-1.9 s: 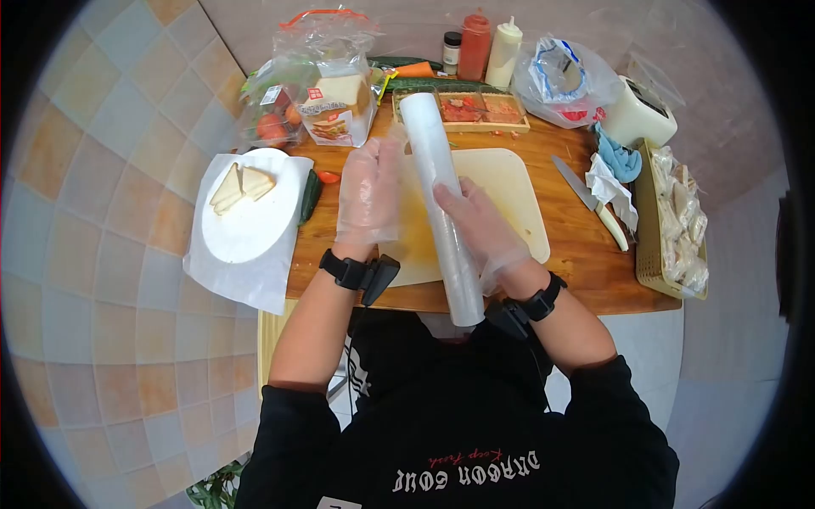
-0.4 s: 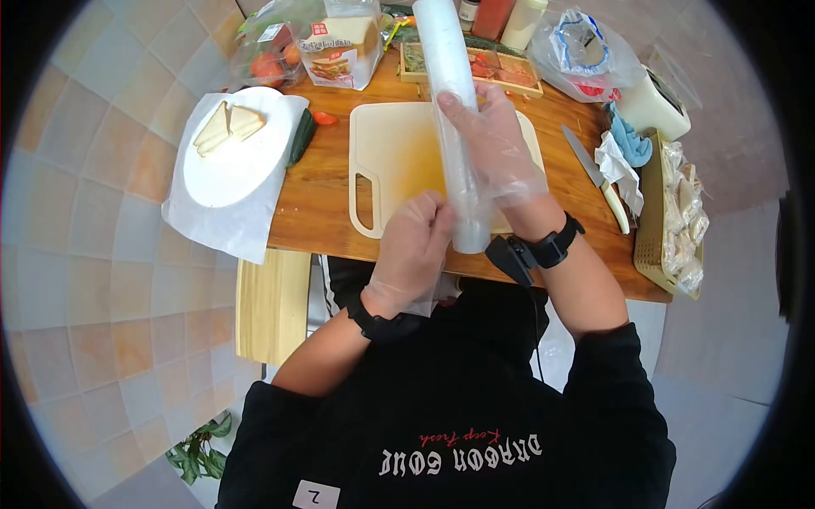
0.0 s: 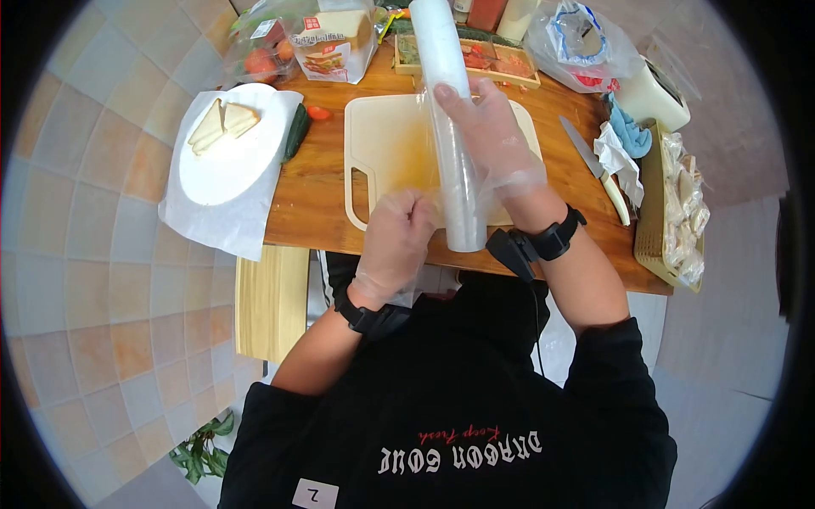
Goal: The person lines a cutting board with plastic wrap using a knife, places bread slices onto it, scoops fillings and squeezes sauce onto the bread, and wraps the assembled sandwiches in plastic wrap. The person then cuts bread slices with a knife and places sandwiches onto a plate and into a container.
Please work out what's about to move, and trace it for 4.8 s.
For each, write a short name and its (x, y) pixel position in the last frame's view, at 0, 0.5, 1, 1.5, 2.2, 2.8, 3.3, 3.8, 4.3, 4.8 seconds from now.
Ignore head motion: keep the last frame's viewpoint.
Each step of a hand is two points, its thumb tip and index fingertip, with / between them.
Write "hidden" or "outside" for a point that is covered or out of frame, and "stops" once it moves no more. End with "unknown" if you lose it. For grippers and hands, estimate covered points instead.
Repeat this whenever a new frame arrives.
roll of plastic wrap: (451, 121) (419, 149) (383, 154) (378, 153) (378, 153) (383, 152) (396, 150) (409, 150) (422, 148) (441, 149)
clear sheet of plastic wrap: (430, 165) (386, 162) (354, 163) (350, 162) hidden hidden (373, 168) (374, 166) (381, 169) (387, 162)
left hand: (424, 199)/(423, 221) (377, 210)/(380, 233) (338, 212)/(334, 231) (340, 211)/(331, 226) (352, 165)/(348, 129) (360, 175)/(353, 138) stops
right hand: (434, 85)/(448, 92) (413, 107)/(411, 132) (356, 136)/(378, 114) (357, 137)/(382, 114) (356, 139)/(385, 116) (364, 149)/(360, 134) (389, 149)/(392, 137) (407, 158)/(399, 147) (419, 158)/(413, 141) (441, 163)/(431, 141)

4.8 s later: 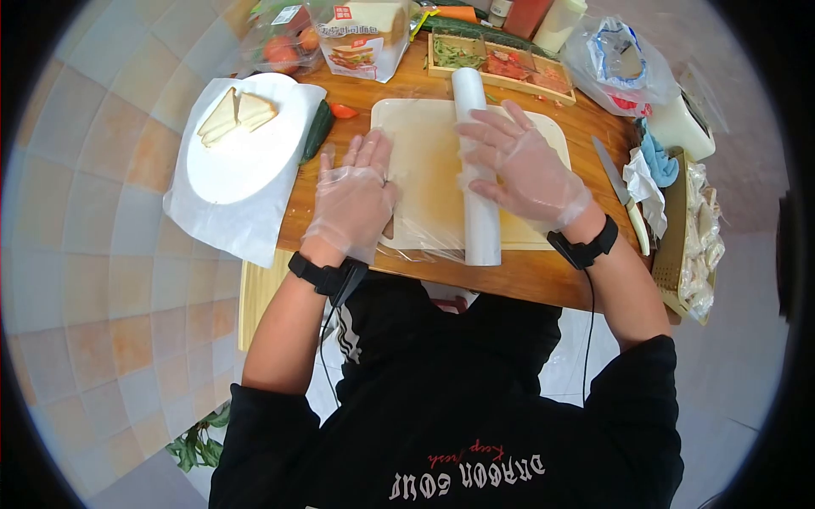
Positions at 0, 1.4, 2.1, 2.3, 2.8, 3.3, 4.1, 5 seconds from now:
roll of plastic wrap: (478, 165) (532, 170) (548, 172) (550, 173) (552, 175) (538, 173) (535, 170) (522, 159)
knife with cream handle: (625, 196) (625, 196) (625, 196) (625, 196) (626, 197) (622, 199) (589, 197) (525, 128)
clear sheet of plastic wrap: (419, 176) (457, 178) (467, 179) (471, 178) (463, 179) stops
right hand: (475, 181)/(467, 156) (540, 191)/(520, 162) (551, 190)/(557, 168) (551, 187)/(555, 167) (639, 204)/(640, 207) (636, 209)/(634, 200) (599, 231)/(600, 183) (494, 154)/(504, 130)

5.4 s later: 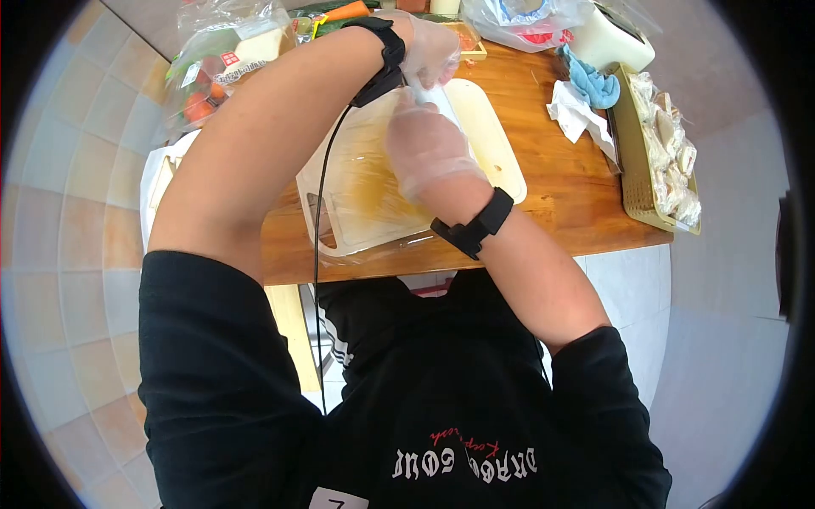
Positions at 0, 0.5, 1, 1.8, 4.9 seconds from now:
roll of plastic wrap: (446, 121) (443, 112) (419, 91) (448, 134) (459, 149)
knife with cream handle: (406, 87) (405, 90) (420, 119) (445, 172) (493, 285)
left hand: (419, 83)/(436, 79) (426, 77)/(424, 78) (428, 82)/(433, 81) (432, 73)/(438, 80) (418, 85)/(436, 80)
right hand: (400, 122)/(409, 110) (403, 150)/(406, 132) (415, 147)/(413, 141) (467, 235)/(460, 178) (519, 357)/(507, 296)

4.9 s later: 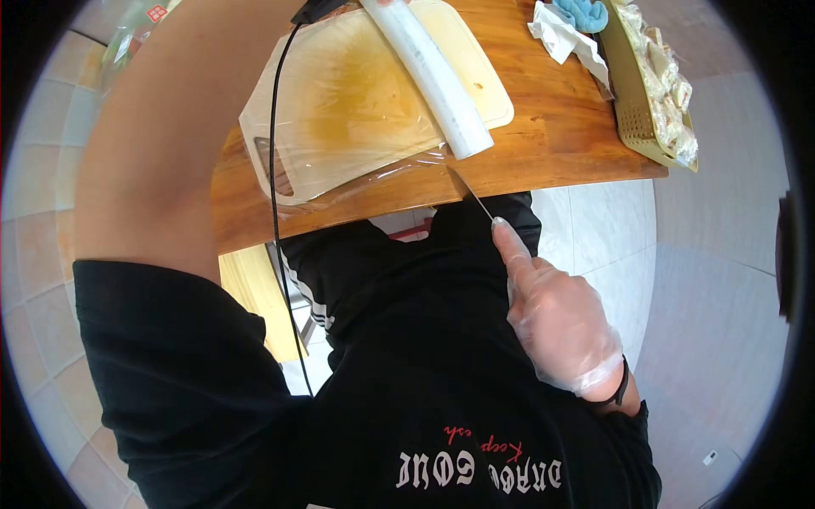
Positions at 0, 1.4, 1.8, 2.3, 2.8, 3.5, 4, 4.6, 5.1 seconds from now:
roll of plastic wrap: (430, 70) (420, 48) (423, 49) (426, 45) (424, 45) (458, 27) (461, 22) (467, 28) (482, 10)
knife with cream handle: (492, 219) (521, 55) stops
left hand: (378, 1)/outside (400, 162)/(397, 101) (406, 166)/(388, 105) (402, 164)/(387, 105) (400, 165)/(388, 108) (401, 164)/(391, 106) (406, 162)/(382, 96) (328, 84)/(303, 40) (324, 87)/(301, 41)
right hand: (529, 304)/(509, 231) (433, 64)/(461, 26) (420, 79)/(448, 27) (426, 80)/(448, 28) (428, 79)/(443, 27) (470, 64)/(481, 7) (475, 57)/(481, 1) (479, 68)/(485, 8) (510, 58)/outside

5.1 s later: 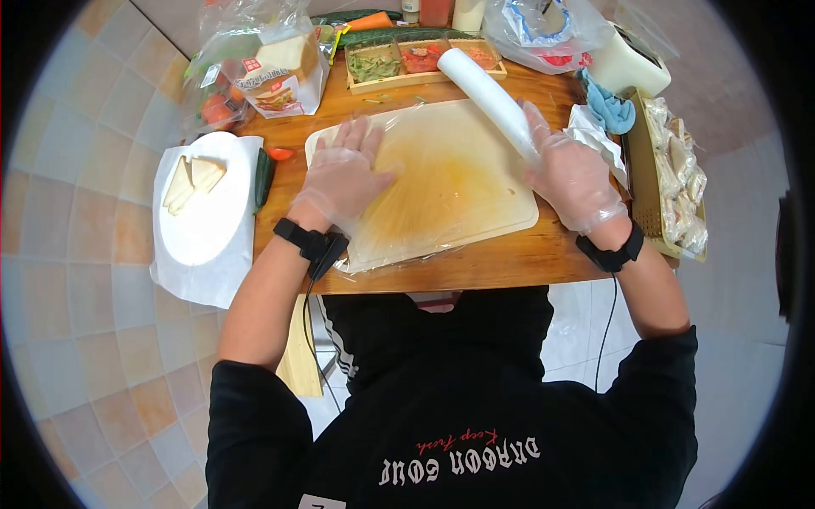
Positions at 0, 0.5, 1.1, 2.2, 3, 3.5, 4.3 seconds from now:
roll of plastic wrap: (520, 127) (618, 80) (610, 65) (577, 150) stops
left hand: (386, 175)/(372, 128) (390, 175)/(375, 125) (332, 122)/(336, 100) (281, 139)/(308, 132) (314, 258)/(313, 234) (353, 282)/(350, 247) (368, 289)/(363, 282)
right hand: (538, 169)/(535, 104) (607, 105)/(630, 67) (568, 74)/(584, 59) (574, 176)/(584, 163) (476, 246)/(472, 228) (486, 247)/(484, 243) (494, 252)/(493, 245)

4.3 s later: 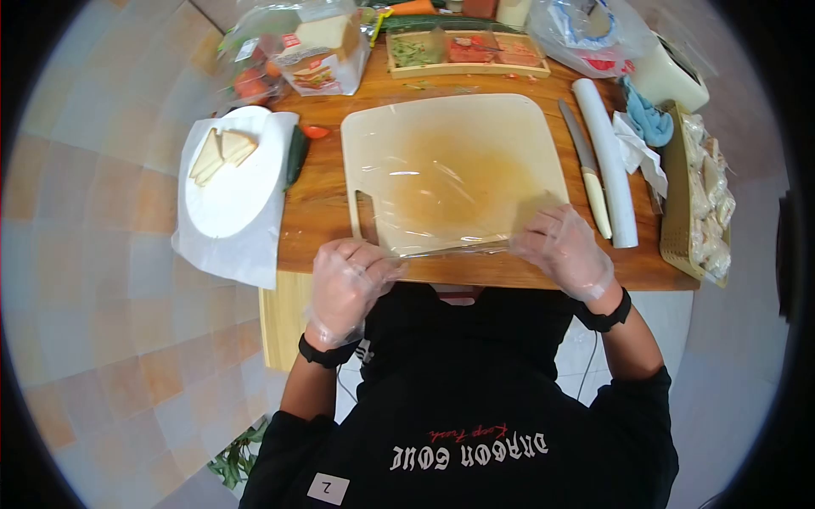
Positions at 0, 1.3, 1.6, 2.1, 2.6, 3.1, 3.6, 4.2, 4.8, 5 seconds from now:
triangular bread slice: (208, 154) (224, 146) (259, 115) (450, 169) stops
left hand: (395, 276)/(391, 269) (219, 147)/(224, 138) (251, 141)/(258, 113) (442, 164)/(439, 149) (423, 141)/(423, 128) (357, 63)/(345, 101) (365, 63)/(352, 106) (357, 67)/(353, 105) stops
right hand: (526, 252)/(525, 244) (554, 240)/(550, 224) (560, 220)/(550, 199) (477, 168)/(463, 148) (479, 161)/(467, 143) (500, 41)/(511, 47) (493, 46)/(496, 44) (514, 34)/(522, 40) (548, 39)/(551, 46) (546, 43)/(549, 51)

